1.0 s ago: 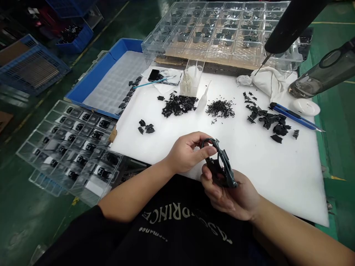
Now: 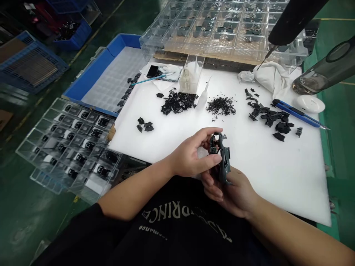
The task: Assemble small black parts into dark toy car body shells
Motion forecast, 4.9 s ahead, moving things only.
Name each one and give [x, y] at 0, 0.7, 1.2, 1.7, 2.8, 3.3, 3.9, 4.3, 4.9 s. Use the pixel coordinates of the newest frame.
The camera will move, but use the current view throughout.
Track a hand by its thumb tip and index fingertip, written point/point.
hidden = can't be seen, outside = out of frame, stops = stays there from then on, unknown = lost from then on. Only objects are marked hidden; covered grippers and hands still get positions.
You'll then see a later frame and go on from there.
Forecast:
dark toy car body shell: [220, 157] [213, 153] [215, 156] [216, 157] [215, 157] [214, 156] [212, 154] [215, 160] [223, 152]
left hand: [221, 159]/[224, 130] [210, 158]/[214, 130] [207, 167]/[215, 134] [208, 169]/[218, 138] [207, 166]/[218, 138] [206, 163]/[216, 134] [203, 155]/[210, 130] [205, 144]/[218, 133] [178, 134]/[184, 125]
right hand: [210, 163]/[211, 174] [214, 157]/[211, 161] [218, 154]/[215, 165] [216, 154]/[217, 163] [212, 153]/[213, 163] [210, 154]/[213, 162] [212, 152]/[213, 162] [223, 144]/[202, 156] [236, 139]/[216, 135]

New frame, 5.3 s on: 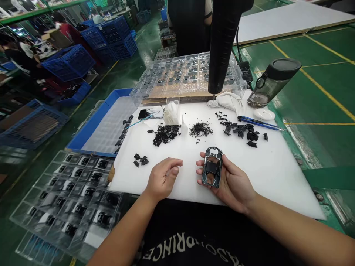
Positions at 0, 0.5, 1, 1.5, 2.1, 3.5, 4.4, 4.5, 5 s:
dark toy car body shell: [212, 167] [216, 167] [213, 164] [210, 169] [211, 171] [207, 175] [208, 175] [208, 174] [212, 176]
small black plastic part: hidden hidden hidden [137, 164] [171, 162] [203, 159] [206, 158] [205, 157] hidden
left hand: [177, 168]/[183, 163] [186, 174]/[186, 168] [140, 164]/[138, 157] [136, 168]/[139, 160] [169, 166]/[173, 159] [201, 160]/[204, 157] [192, 161]/[204, 156] [190, 159]/[199, 153] [184, 132]/[177, 124]
right hand: [219, 154]/[202, 153] [219, 153]/[205, 153] [221, 151]/[206, 151] [213, 160]/[204, 155] [203, 168]/[203, 158] [198, 174]/[198, 163] [201, 168]/[201, 164] [201, 168]/[201, 164] [209, 156]/[203, 155]

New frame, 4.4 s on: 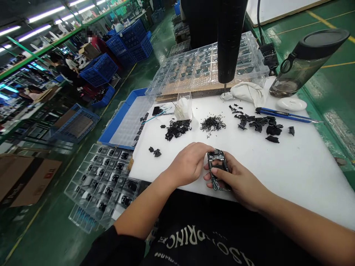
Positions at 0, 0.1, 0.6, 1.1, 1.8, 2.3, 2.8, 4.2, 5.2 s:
dark toy car body shell: [219, 170] [219, 169] [224, 171] [224, 174] [222, 177] [222, 178] [223, 179] [225, 177] [226, 176]
white needle-tip glue bottle: [195, 125] [195, 125] [195, 125] [197, 120] [194, 135] [205, 144] [206, 145] [196, 145] [204, 147]
left hand: [202, 156]/[215, 151] [200, 154]/[209, 147] [195, 127]/[188, 120] [200, 121]/[197, 117] [196, 138]/[196, 133] [214, 150]/[209, 143] [215, 151]/[210, 144] [204, 151]/[200, 141] [216, 155]/[211, 147]
right hand: [211, 162]/[212, 158] [211, 162]/[212, 159] [220, 151]/[214, 150] [219, 153]/[214, 153] [216, 156]/[211, 159] [215, 157]/[211, 160] [214, 157]/[211, 160] [218, 155]/[214, 159] [219, 154]/[214, 159]

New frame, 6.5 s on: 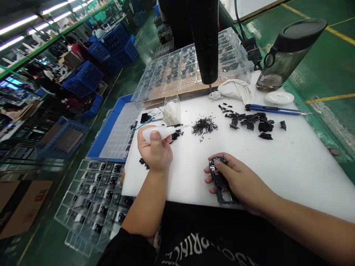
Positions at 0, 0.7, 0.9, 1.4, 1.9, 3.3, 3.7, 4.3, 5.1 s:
white needle-tip glue bottle: [158, 133] [127, 116] [144, 110] [148, 111] [174, 135] [138, 116] [153, 112] [151, 127] [188, 141]
left hand: [155, 131]/[158, 131] [141, 109]/[132, 111] [157, 107]/[149, 104] [156, 107]/[157, 108] [189, 128]/[189, 129] [143, 107]/[143, 105] [160, 108]/[160, 108] [162, 117]/[163, 116] [203, 138]/[203, 135]

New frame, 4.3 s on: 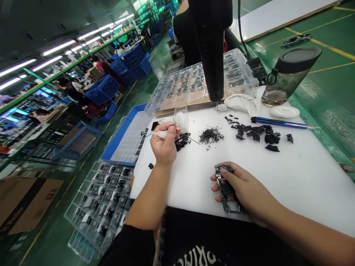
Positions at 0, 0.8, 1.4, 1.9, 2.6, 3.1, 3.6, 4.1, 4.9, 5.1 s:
white needle-tip glue bottle: [163, 134] [196, 149] [194, 147] [194, 148] [171, 131] [158, 121] [190, 134] [193, 133] [193, 137] [193, 137]
left hand: [173, 126]/[174, 125] [210, 147]/[210, 144] [208, 146]/[208, 143] [208, 145]/[208, 143] unknown

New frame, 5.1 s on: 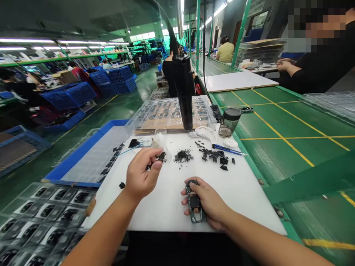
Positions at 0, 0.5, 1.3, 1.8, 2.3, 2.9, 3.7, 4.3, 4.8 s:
dark toy car body shell: [195, 201] [196, 200] [197, 200] [200, 194] [205, 189] [205, 192] [200, 194] stops
thin light-blue stick: [131, 149] [131, 149] [131, 149] [131, 149] [131, 149] [131, 149] [131, 149] [132, 144] [132, 140]
left hand: [160, 160]/[162, 152] [162, 188]/[165, 192] [166, 192]/[168, 194] [166, 191]/[168, 193] [167, 190]/[169, 193] [167, 192]/[169, 194] [128, 164]/[131, 166] [120, 145]/[122, 148] [123, 138]/[125, 140]
right hand: [191, 182]/[188, 183] [191, 181]/[189, 181] [192, 180]/[189, 180] [189, 184]/[192, 175] [202, 174]/[190, 171] [204, 172]/[191, 176] [199, 174]/[187, 177] stops

